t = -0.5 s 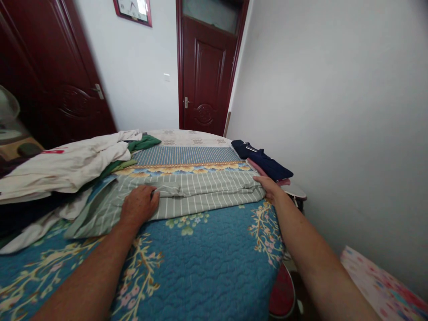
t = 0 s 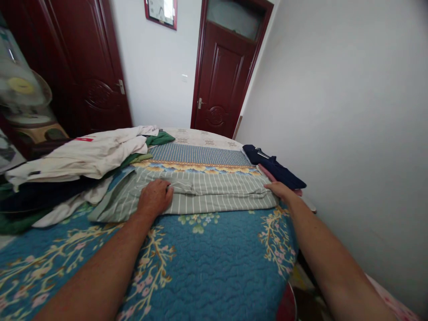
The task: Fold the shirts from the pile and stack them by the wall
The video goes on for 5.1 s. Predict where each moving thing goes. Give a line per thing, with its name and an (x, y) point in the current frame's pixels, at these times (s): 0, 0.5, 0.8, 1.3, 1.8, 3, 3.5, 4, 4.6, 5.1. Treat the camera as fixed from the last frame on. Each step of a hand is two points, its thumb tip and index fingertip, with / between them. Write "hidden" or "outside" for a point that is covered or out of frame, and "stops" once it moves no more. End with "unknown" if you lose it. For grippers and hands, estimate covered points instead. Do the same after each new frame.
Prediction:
gray-green striped polo shirt: (191, 192) (184, 193) (183, 192) (180, 192) (171, 192) (172, 193) (170, 193) (178, 194) (186, 196) (204, 192)
left hand: (172, 187)/(169, 186) (171, 188)/(169, 187) (171, 188)/(170, 187) (171, 188)/(170, 187) (200, 195)/(203, 182) (211, 209)/(211, 197) (207, 212)/(206, 211) (185, 188)/(185, 189) (123, 195)/(118, 195) (148, 188)/(147, 192)

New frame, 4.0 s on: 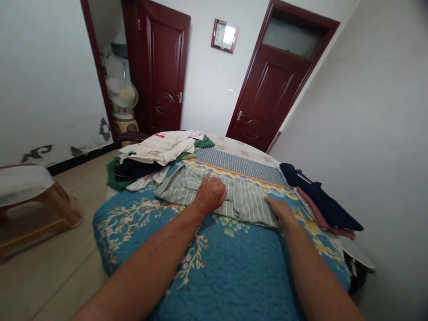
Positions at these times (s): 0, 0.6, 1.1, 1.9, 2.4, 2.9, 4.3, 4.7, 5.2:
gray-green striped polo shirt: (215, 193) (221, 196) (237, 198) (226, 193) (218, 191) (217, 188) (221, 191) (223, 189) (223, 193)
left hand: (225, 188)/(224, 190) (175, 181)/(172, 180) (194, 181)/(192, 184) (200, 184)/(200, 187) (198, 183)/(198, 185) (240, 211)/(239, 198) (239, 190)/(234, 180) (230, 202)/(232, 190) (195, 178)/(191, 177)

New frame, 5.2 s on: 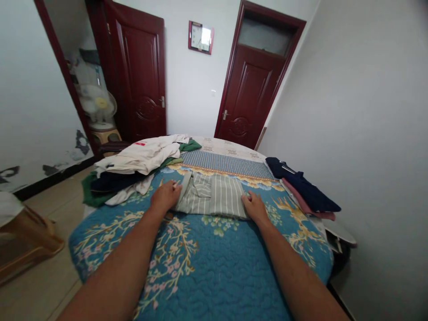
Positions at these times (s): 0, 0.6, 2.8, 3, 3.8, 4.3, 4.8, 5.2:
gray-green striped polo shirt: (211, 195) (211, 191) (212, 191) (214, 185) (205, 197) (212, 199) stops
left hand: (180, 184)/(177, 184) (182, 193)/(182, 193) (192, 183)/(201, 198) (206, 196)/(208, 186) (194, 187)/(192, 185) (193, 181)/(193, 185) (199, 183)/(197, 185) (203, 179)/(199, 183)
right hand: (243, 196)/(246, 192) (229, 178)/(234, 171) (224, 183)/(222, 189) (226, 187)/(223, 190) (225, 190)/(224, 188) (239, 198)/(241, 202) (231, 191)/(232, 195) (238, 190)/(239, 194)

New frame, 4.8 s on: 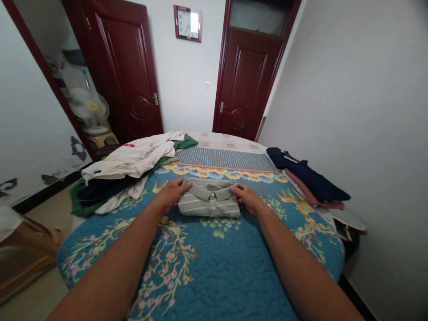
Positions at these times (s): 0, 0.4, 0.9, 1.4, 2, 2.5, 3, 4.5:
left hand: (193, 183)/(193, 185) (197, 178)/(195, 182) (196, 193)/(193, 192) (195, 185)/(189, 188) (196, 181)/(194, 184) (192, 182)/(190, 185) (191, 182)/(191, 183) (212, 193)/(210, 180)
right hand: (229, 188)/(231, 192) (237, 186)/(239, 190) (238, 184)/(238, 186) (241, 184)/(240, 183) (240, 185)/(239, 185) (231, 186)/(230, 187) (232, 189)/(231, 190) (210, 207)/(215, 192)

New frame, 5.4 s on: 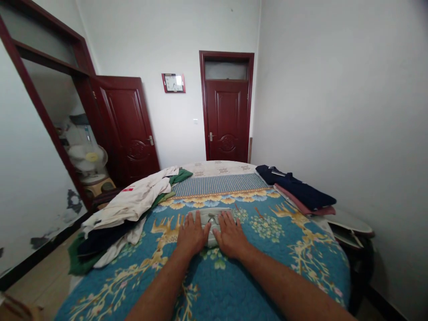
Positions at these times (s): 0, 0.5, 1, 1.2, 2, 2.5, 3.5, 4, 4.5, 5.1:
gray-green striped polo shirt: (211, 225) (209, 226) (207, 227) (206, 227) (208, 230) (215, 229) (269, 150) (270, 160) (270, 170) (270, 170)
left hand: (208, 224)/(197, 213) (201, 221)/(192, 215) (185, 218)/(179, 216) (193, 218)/(185, 216) (196, 222)/(197, 215) (201, 224)/(200, 215) (200, 224)/(196, 223) unknown
right hand: (214, 230)/(216, 217) (214, 233)/(217, 218) (231, 218)/(232, 210) (229, 217)/(231, 209) (227, 213)/(226, 207) (231, 210)/(231, 208) (280, 149)/(281, 147) unknown

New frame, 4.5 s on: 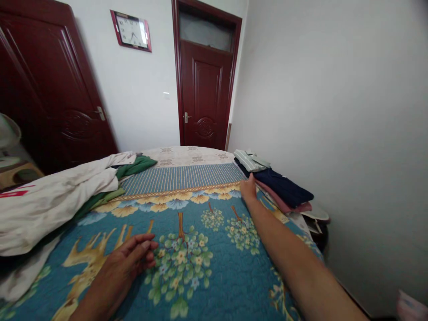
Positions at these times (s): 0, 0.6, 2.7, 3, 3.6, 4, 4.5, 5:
cream shirt with red label: (47, 201) (47, 201) (182, 212) (189, 208) (177, 213) (176, 215) (165, 221) (161, 228)
left hand: (154, 244)/(153, 237) (45, 248)/(30, 249) (139, 254)/(153, 233) (113, 254)/(128, 226) (83, 257)/(92, 232) (85, 252)/(90, 255) (166, 263)/(175, 232) (185, 304)/(182, 305)

